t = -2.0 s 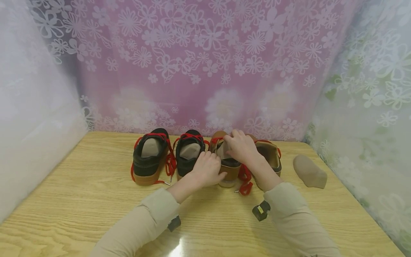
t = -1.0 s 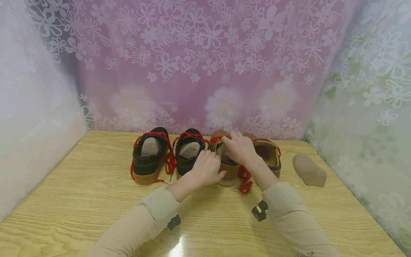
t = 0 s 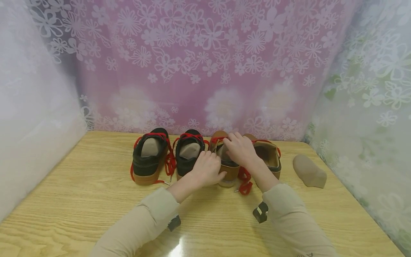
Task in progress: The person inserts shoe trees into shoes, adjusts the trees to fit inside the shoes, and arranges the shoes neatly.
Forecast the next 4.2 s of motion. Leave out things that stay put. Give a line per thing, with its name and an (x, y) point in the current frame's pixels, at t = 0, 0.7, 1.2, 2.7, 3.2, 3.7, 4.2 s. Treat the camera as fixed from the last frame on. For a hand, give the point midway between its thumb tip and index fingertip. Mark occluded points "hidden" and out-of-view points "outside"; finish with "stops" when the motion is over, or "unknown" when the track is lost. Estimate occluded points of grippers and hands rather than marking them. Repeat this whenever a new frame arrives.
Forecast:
left hand: (224, 169) (224, 169) (225, 170) (250, 174) (265, 176) (266, 176) (268, 175)
right hand: (230, 147) (230, 148) (230, 148) (274, 148) (304, 151) (314, 164) (313, 171)

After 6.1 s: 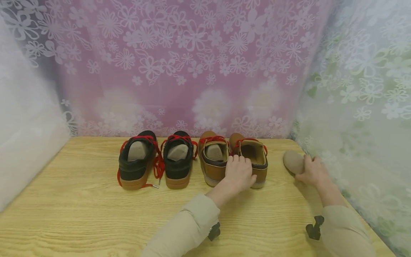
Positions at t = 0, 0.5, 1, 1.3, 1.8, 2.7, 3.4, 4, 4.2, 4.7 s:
beige shoe tree: (295, 163) (291, 157) (288, 153) (287, 152) (284, 149) (280, 146) (273, 144) (258, 152) (255, 153) (252, 151)
right hand: (304, 166) (301, 159) (299, 155) (299, 154) (294, 155) (293, 152) (292, 150) (280, 155) (276, 155) (271, 151)

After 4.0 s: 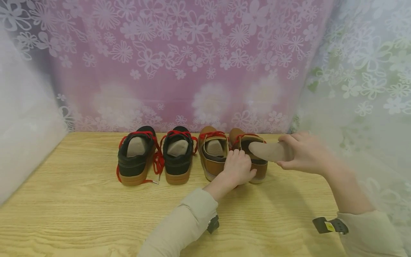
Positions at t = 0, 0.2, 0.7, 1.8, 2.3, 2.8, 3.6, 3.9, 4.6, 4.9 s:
beige shoe tree: (270, 151) (266, 152) (261, 148) (256, 146) (253, 146) stops
right hand: (282, 151) (278, 152) (272, 147) (265, 145) (261, 143) (258, 144) (256, 144) (256, 144) (256, 145) (257, 147)

